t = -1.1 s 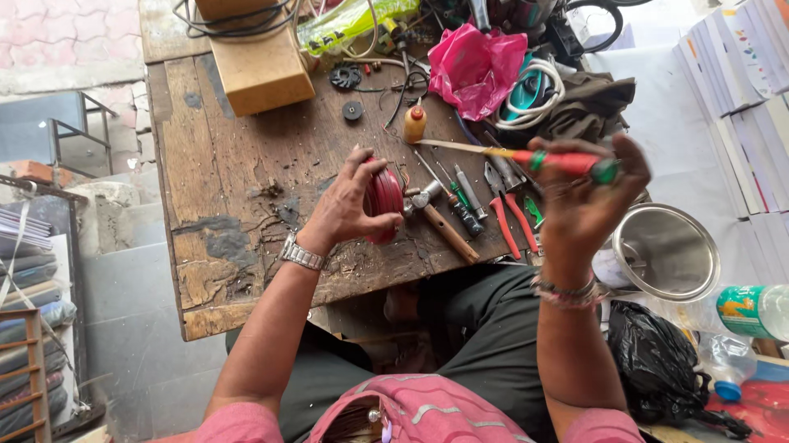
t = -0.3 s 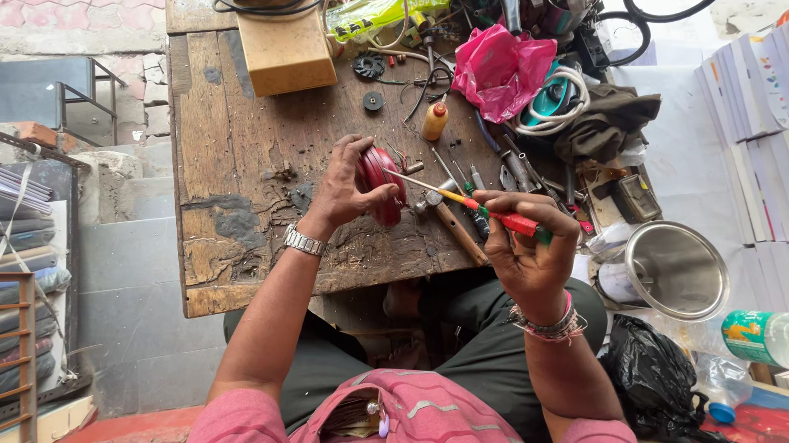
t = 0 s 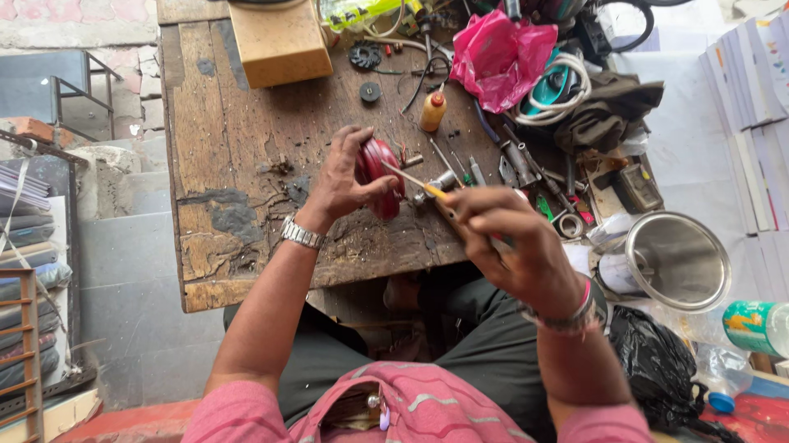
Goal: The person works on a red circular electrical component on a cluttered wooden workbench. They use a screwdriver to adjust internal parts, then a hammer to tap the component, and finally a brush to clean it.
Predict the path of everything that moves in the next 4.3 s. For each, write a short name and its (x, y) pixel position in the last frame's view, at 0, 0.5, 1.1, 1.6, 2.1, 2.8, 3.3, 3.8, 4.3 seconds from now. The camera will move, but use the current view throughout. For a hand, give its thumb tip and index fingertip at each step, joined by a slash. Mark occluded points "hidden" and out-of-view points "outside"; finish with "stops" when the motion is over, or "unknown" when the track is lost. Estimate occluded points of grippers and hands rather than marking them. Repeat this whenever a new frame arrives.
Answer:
screwdriver with red and green handle: (446, 199) (412, 127) (405, 86) (377, 84) (392, 80) (386, 76) (399, 72) (392, 72) (365, 64)
wooden-handled hammer: (446, 212) (446, 212) (446, 212) (446, 212) (460, 200) (479, 162) outside outside (459, 198)
left hand: (394, 187)/(368, 131) (393, 169)/(378, 123) (396, 143)/(397, 149) (386, 139)/(388, 152) (394, 139)/(394, 152) (390, 141)/(390, 153) (393, 138)/(391, 152) (387, 138)/(389, 151) (377, 139)/(384, 149)
right hand: (463, 229)/(480, 220) (416, 128)/(434, 105) (395, 95)/(401, 60) (472, 235)/(486, 225) (471, 208)/(472, 181) (598, 51)/outside (551, 36)/outside (563, 35)/(557, 5) (469, 216)/(457, 193)

